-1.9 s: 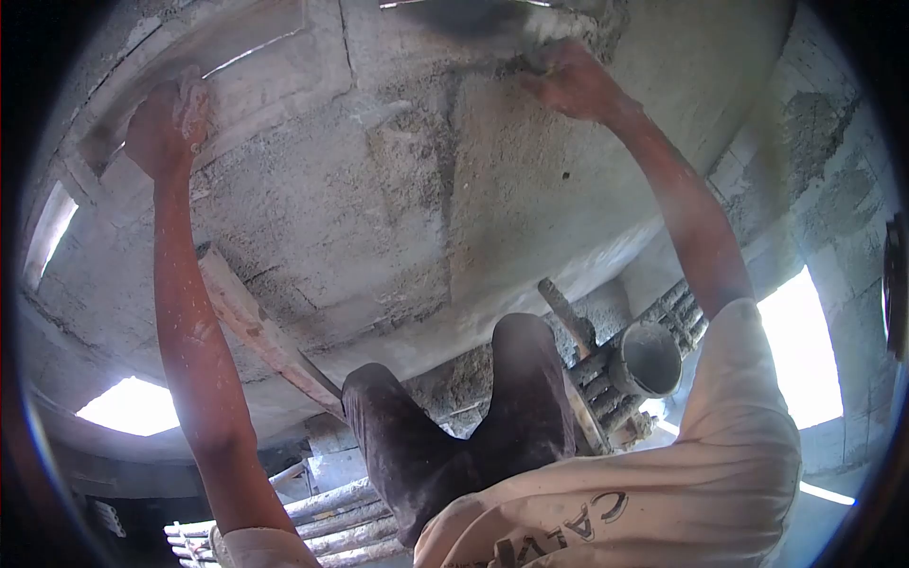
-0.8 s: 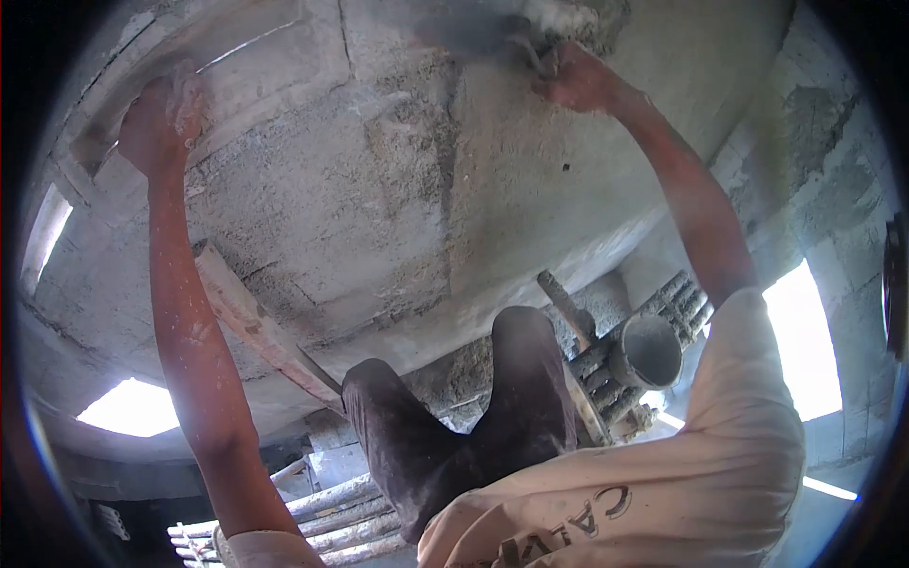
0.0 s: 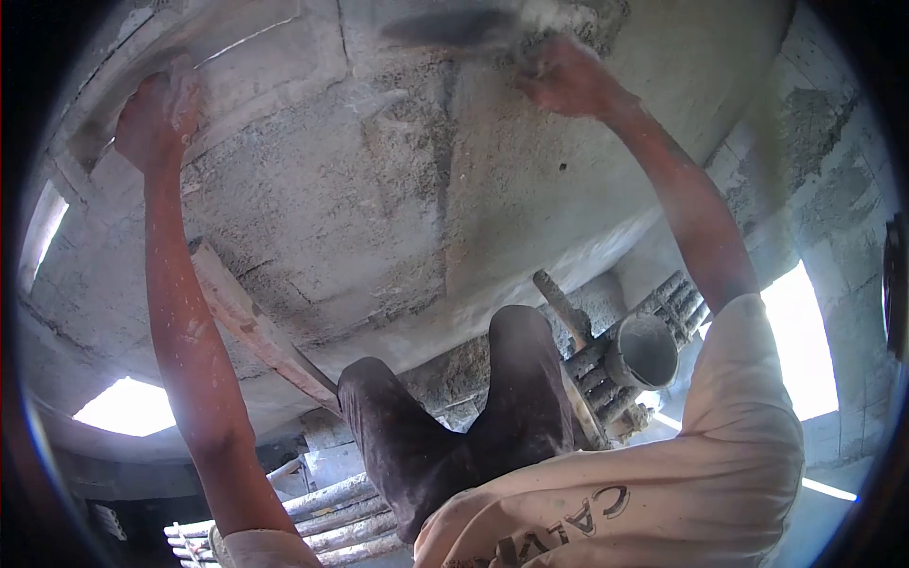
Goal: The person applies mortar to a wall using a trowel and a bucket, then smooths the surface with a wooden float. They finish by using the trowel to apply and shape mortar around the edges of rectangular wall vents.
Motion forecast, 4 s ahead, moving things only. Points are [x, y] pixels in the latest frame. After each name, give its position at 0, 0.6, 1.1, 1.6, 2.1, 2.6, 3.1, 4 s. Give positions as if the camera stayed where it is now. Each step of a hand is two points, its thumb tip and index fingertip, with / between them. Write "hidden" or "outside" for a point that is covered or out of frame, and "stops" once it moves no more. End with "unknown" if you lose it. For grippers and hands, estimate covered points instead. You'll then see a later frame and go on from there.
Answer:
pointed steel trowel with wooden handle: [480, 28] [501, 52] [496, 55] [615, 170] [482, 264] [578, 132] [538, 98] [575, 89]
left hand: [187, 80]/[158, 77] [185, 82]/[159, 78] [183, 83]/[154, 81] [180, 88]/[159, 81] [172, 83]/[154, 83] [174, 93]/[148, 87] stops
right hand: [526, 80]/[536, 64] [536, 93]/[547, 92] [533, 96]/[544, 88] [578, 215]/[584, 218] [490, 308]/[489, 304] [566, 196]/[521, 196] [534, 148]/[476, 153] [567, 141]/[505, 140]

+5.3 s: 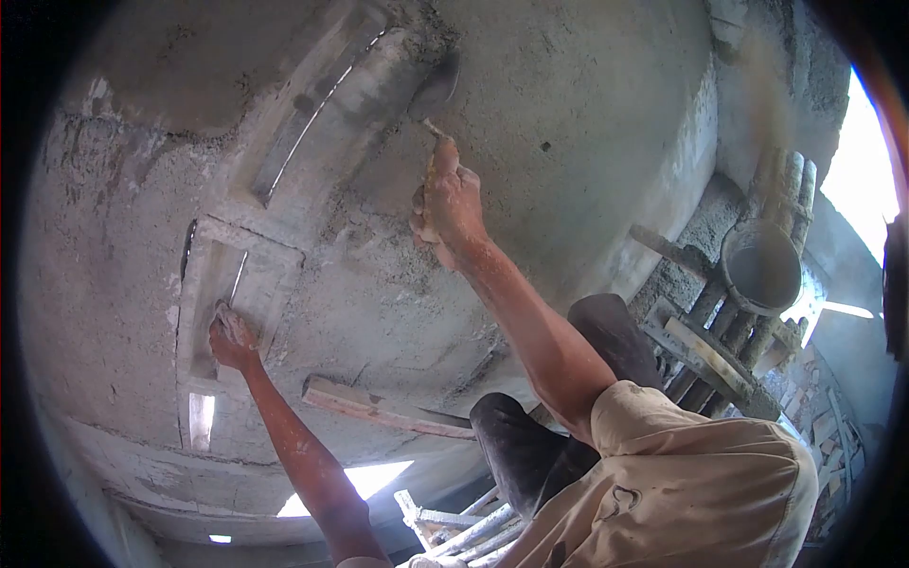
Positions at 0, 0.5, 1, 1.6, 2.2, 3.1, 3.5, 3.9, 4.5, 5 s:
pointed steel trowel with wooden handle: [430, 99] [461, 86] [449, 83] [466, 70] [469, 79] [511, 37] [476, 25] [463, 31] [495, 44] [460, 12]
right hand: [447, 143]/[432, 182] [489, 134]/[469, 173] [472, 118]/[456, 163] [503, 111]/[479, 152] [508, 115]/[485, 162] [567, 53]/[584, 85] [530, 33]/[549, 58] [512, 42]/[531, 57] [552, 47]/[578, 77] [519, 18]/[551, 50]

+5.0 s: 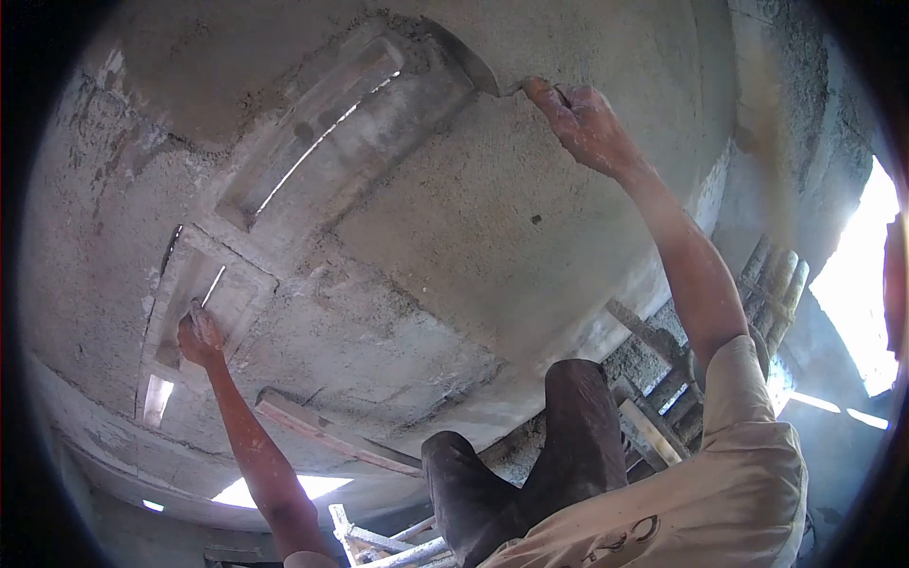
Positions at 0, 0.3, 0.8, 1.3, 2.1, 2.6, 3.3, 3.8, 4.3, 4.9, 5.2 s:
pointed steel trowel with wooden handle: [479, 72] [460, 78] [457, 53] [453, 44] [454, 48] [459, 50] [467, 59] [452, 54] [450, 66] [413, 171] [480, 151]
right hand: [537, 93]/[562, 132] [522, 98]/[547, 125] [512, 62]/[545, 101] [512, 58]/[555, 102] [511, 63]/[545, 98] [516, 67]/[553, 109] [521, 79]/[556, 116] [507, 67]/[540, 105] [508, 79]/[543, 104] [498, 167]/[518, 191] [521, 188]/[516, 234]

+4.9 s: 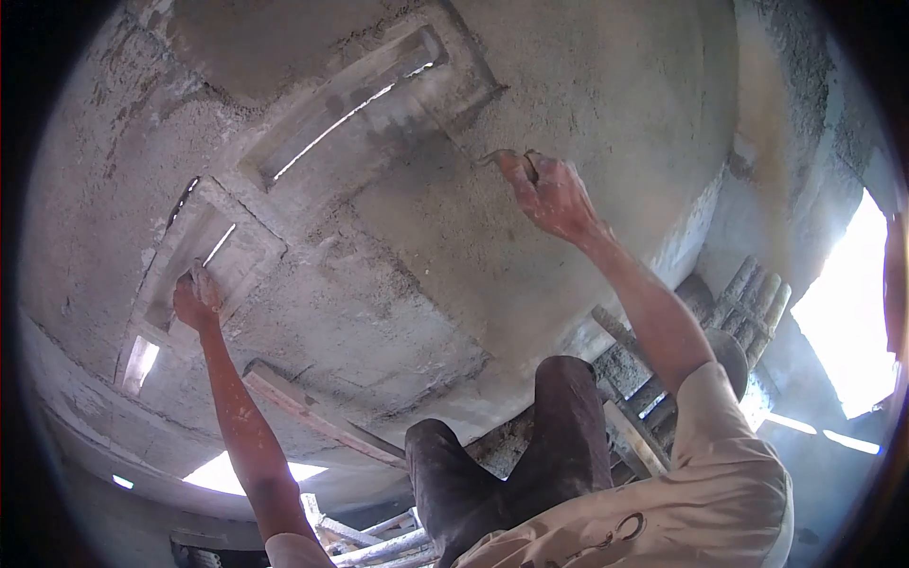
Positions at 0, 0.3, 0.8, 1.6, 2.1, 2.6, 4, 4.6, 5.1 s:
pointed steel trowel with wooden handle: [438, 153] [504, 141] [352, 232] [464, 403] [556, 237] [485, 136] [438, 161] [467, 142] [495, 129]
left hand: [202, 269]/[188, 269] [203, 269]/[190, 268] [201, 267]/[187, 271] [185, 276]/[172, 269] [204, 273]/[190, 260] [207, 271]/[195, 256] [196, 270]/[184, 260] [204, 264]/[186, 258] [204, 266]/[188, 259]
right hand: [516, 158]/[530, 183] [537, 178]/[528, 218] [410, 283]/[410, 306] [485, 437]/[490, 436] [582, 290]/[585, 270] [519, 181]/[539, 168] [465, 205]/[493, 192] [501, 186]/[528, 178] [528, 172]/[552, 165]

